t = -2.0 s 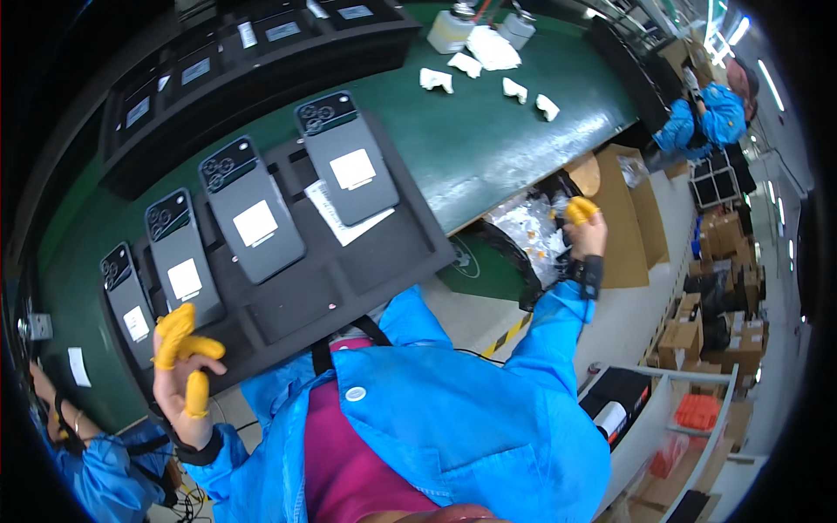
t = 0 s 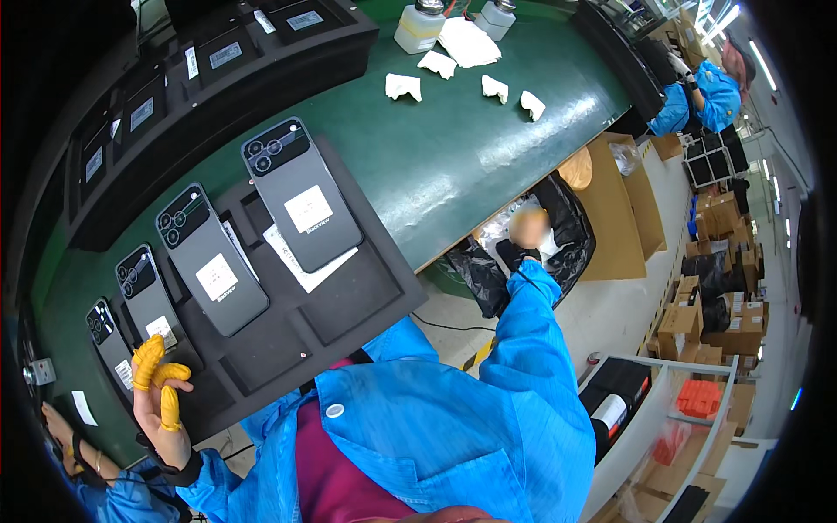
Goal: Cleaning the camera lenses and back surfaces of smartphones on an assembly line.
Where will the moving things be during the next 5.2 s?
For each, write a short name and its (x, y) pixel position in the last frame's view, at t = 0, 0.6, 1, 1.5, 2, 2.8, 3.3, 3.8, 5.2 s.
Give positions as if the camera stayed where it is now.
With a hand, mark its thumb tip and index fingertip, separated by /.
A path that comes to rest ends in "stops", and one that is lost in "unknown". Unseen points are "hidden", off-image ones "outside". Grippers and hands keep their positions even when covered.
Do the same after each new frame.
small white wipe: (437, 63) (437, 63) (437, 63) (437, 63) (439, 64) (466, 41) (458, 14) (467, 3) (454, 5)
left hand: (165, 396)/(152, 352) (166, 395)/(150, 350) (163, 406)/(146, 361) (180, 433)/(176, 392) (192, 424)/(188, 400) (194, 423)/(190, 402) (192, 422)/(190, 402) (190, 423)/(186, 400) (192, 424)/(191, 405)
right hand: (516, 224)/(519, 217) (506, 226)/(509, 213) (537, 219)/(537, 211) (570, 167)/(576, 142) (455, 74)/(452, 65) (478, 39)/(468, 24) (462, 20)/(459, 6) (467, 12)/(471, 3) (465, 9)/outside

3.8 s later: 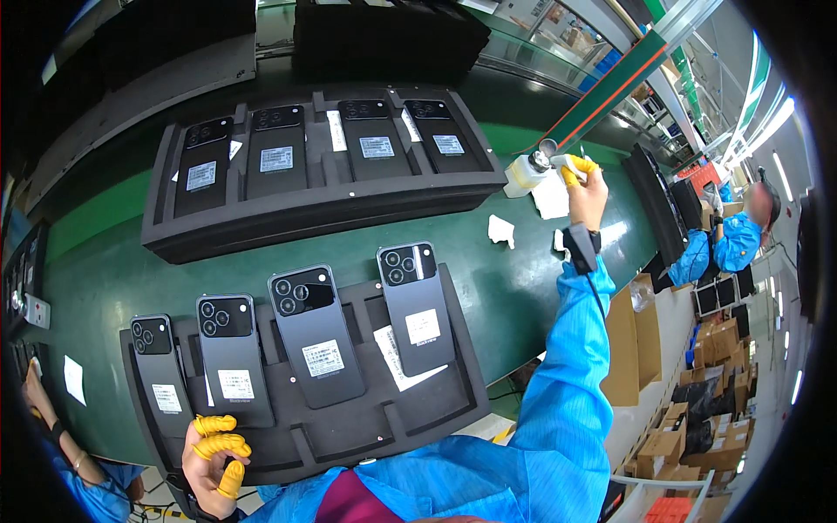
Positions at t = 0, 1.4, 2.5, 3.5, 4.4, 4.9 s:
small white wipe: (565, 163) (556, 161) (332, 343) (270, 338) (209, 340) (520, 250)
left hand: (241, 463)/(233, 438) (241, 463)/(238, 444) (223, 477)/(225, 455) (198, 472)/(190, 445) (201, 479)/(194, 450) (193, 464)/(184, 439)
right hand: (561, 170)/(566, 161) (559, 166)/(565, 157) (367, 361)/(341, 348) (318, 349)/(277, 338) (259, 341)/(235, 334) (531, 259)/(526, 246)

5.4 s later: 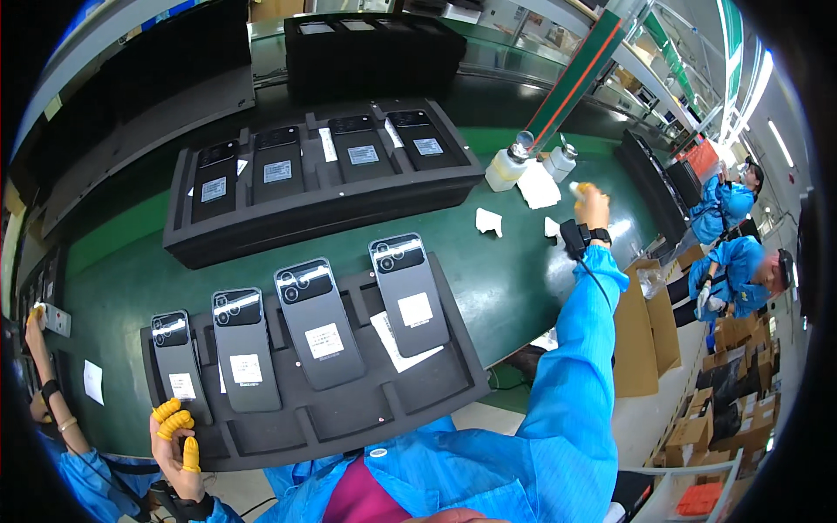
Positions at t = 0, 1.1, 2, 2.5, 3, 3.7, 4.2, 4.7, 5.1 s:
small white wipe: (575, 190) (564, 221) stops
gray smartphone: (178, 366) (181, 371) (184, 438) (152, 400) (162, 369) (119, 381) (131, 383) (121, 418) (121, 469)
gray smartphone: (408, 294) (407, 308) (405, 405) (426, 322) (415, 300) (477, 235) (476, 241) (496, 250) (516, 265)
left hand: (189, 438)/(183, 417) (148, 346)/(126, 329) (225, 443)/(148, 397) (129, 353)/(106, 320) (98, 333)/(113, 312) (115, 369)/(140, 351) (121, 372)/(150, 349) (137, 367)/(151, 345) (131, 373)/(144, 362)
right hand: (581, 200)/(578, 189) (396, 250)/(414, 200) (439, 400)/(465, 312) (471, 258)/(474, 205) (475, 222)/(448, 203) (488, 219)/(453, 224) (493, 222)/(450, 227) (494, 221)/(455, 231) (501, 225)/(460, 229)

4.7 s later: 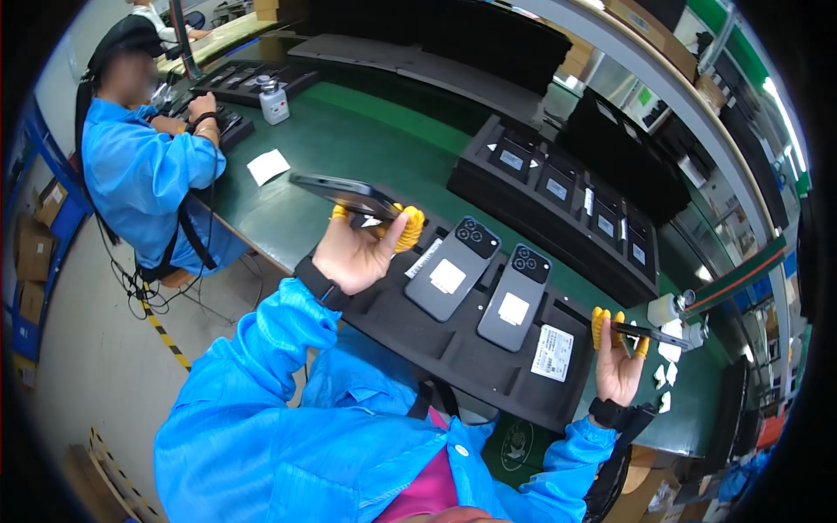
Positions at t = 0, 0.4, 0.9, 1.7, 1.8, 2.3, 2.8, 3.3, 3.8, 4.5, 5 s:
gray smartphone: (347, 196) (333, 211) (347, 207) (423, 247) (416, 253) (405, 245) stops
gray smartphone: (452, 268) (452, 268) (452, 268) (452, 268) (452, 268) (452, 268) (459, 279) (495, 266) (480, 299) (472, 266) (480, 292)
gray smartphone: (515, 297) (515, 297) (515, 297) (515, 297) (515, 297) (515, 297) (525, 305) (559, 312) (536, 319) (544, 297) (538, 312)
gray smartphone: (650, 335) (655, 348) (669, 361) (577, 358) stops
left hand: (361, 192)/(398, 194) (370, 189)/(406, 194) (284, 129)/(343, 133) (410, 231)/(394, 192) (407, 233)/(389, 202) (418, 219)/(407, 193) (490, 227)/(468, 202) (502, 296)/(519, 221) (471, 337)/(512, 255) (473, 302)/(510, 231) (500, 267)/(499, 221)
right hand: (646, 329)/(623, 316) (649, 334)/(629, 316) (640, 334)/(632, 322) (563, 333)/(596, 315) (563, 331)/(593, 319) (545, 281)/(569, 265) (529, 256)/(569, 224) (549, 351)/(609, 267) (527, 354)/(555, 289) (533, 306)/(571, 249) (555, 292)/(572, 250)

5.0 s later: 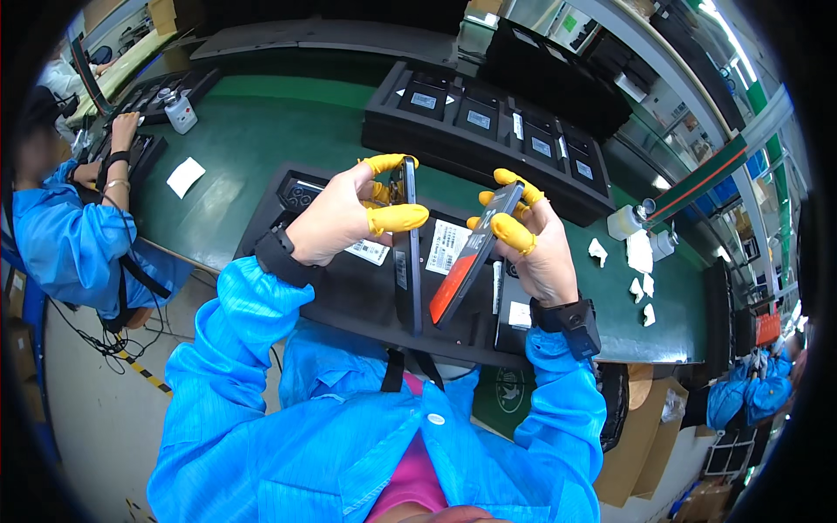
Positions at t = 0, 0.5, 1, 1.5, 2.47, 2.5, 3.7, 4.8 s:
gray smartphone: (293, 209) (293, 209) (293, 209) (293, 209) (293, 209) (293, 209) (293, 209) (338, 96)
gray smartphone: (408, 246) (384, 216) (374, 172) (399, 178) (315, 186) (313, 183) (370, 273) (396, 147)
gray smartphone: (475, 252) (491, 234) (526, 207) (550, 209) (593, 256) (593, 256) (451, 286) (505, 178)
gray smartphone: (518, 303) (518, 303) (518, 303) (518, 303) (518, 303) (518, 303) (518, 303) (590, 186)
black foam phone tray: (418, 271) (418, 271) (418, 271) (418, 271) (418, 271) (418, 271) (418, 271) (464, 152)
left hand: (419, 214)/(411, 167) (368, 172)/(373, 156) (326, 152)/(371, 175) (352, 175)/(410, 199) (324, 178)/(383, 180) (316, 175)/(378, 179) (398, 245)/(373, 211) (255, 112)/(252, 100)
right hand: (490, 226)/(501, 178) (535, 194)/(523, 178) (561, 192)/(524, 195) (562, 208)/(520, 205) (585, 231)/(545, 206) (588, 231)/(547, 206) (440, 243)/(463, 229) (609, 228)/(622, 223)

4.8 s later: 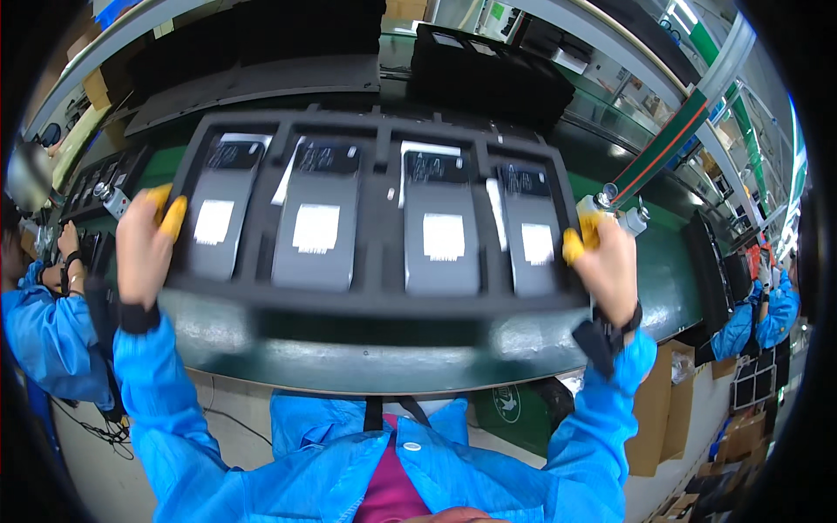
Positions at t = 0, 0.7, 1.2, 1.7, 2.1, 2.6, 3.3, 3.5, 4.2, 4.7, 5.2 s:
gray smartphone: (220, 207) (329, 125) (331, 125) (329, 124) (322, 129) (275, 186) (272, 190) (273, 197) (383, 271) (415, 309) (440, 311)
gray smartphone: (318, 213) (394, 139) (386, 137) (389, 132) (378, 144) (337, 211) (330, 228) (325, 246) (431, 328) (463, 357) (474, 352)
gray smartphone: (439, 220) (472, 150) (462, 147) (462, 143) (455, 169) (421, 240) (406, 268) (397, 296) (490, 372) (520, 392) (525, 385)
gray smartphone: (530, 229) (535, 154) (540, 160) (538, 161) (537, 202) (533, 268) (514, 279) (502, 325) (583, 401) (600, 404) (603, 411)
black foam phone tray: (379, 216) (430, 152) (425, 145) (426, 141) (415, 160) (385, 230) (375, 249) (366, 274) (466, 351) (496, 375) (503, 369)
stack of black foam trays with phones: (434, 184) (434, 184) (447, 196) (449, 201) (427, 231) (416, 323) hidden hidden hidden hidden hidden
left hand: (175, 206)/(172, 192) (280, 132)/(272, 127) (257, 140)/(275, 139) (270, 134)/(283, 135) (257, 132)/(268, 135) (194, 197)/(214, 197) (202, 204)/(232, 213) (217, 207)/(243, 222) (290, 233)/(317, 259) (338, 278)/(362, 293) (364, 277)/(380, 283)
right hand: (570, 239)/(584, 228) (563, 172)/(572, 173) (561, 177)/(541, 179) (550, 176)/(539, 178) (550, 236)/(543, 228) (545, 318)/(544, 303) (523, 339)/(532, 319) (502, 387)/(526, 367) (582, 408)/(582, 384) (590, 414)/(587, 388) (585, 404)/(580, 384)

